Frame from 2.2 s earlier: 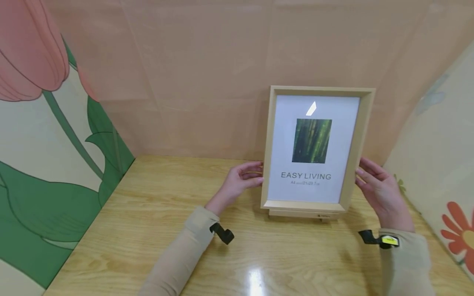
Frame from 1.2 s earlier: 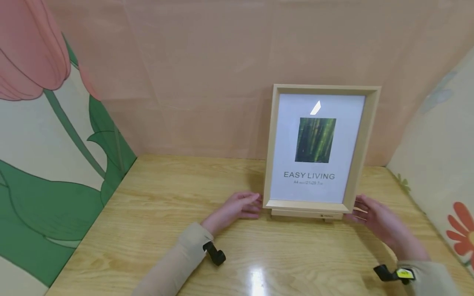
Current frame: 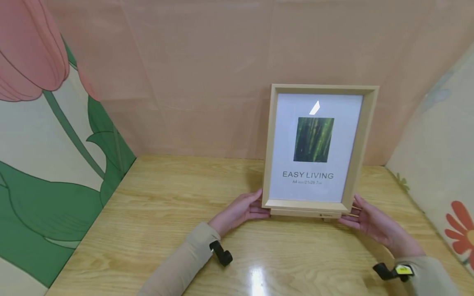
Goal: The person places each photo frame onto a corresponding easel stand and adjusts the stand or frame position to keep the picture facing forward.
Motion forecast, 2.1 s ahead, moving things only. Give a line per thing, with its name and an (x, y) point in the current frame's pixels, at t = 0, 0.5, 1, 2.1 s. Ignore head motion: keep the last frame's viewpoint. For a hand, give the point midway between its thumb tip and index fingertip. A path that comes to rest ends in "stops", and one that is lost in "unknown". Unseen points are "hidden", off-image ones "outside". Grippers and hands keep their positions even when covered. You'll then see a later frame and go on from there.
wooden photo frame with EASY LIVING print: (312, 150) (304, 150) (287, 151) hidden
small wooden easel stand: (305, 214) (299, 214) (283, 214) hidden
left hand: (275, 195) (267, 195) (252, 196) unknown
right hand: (359, 198) (351, 199) (333, 197) unknown

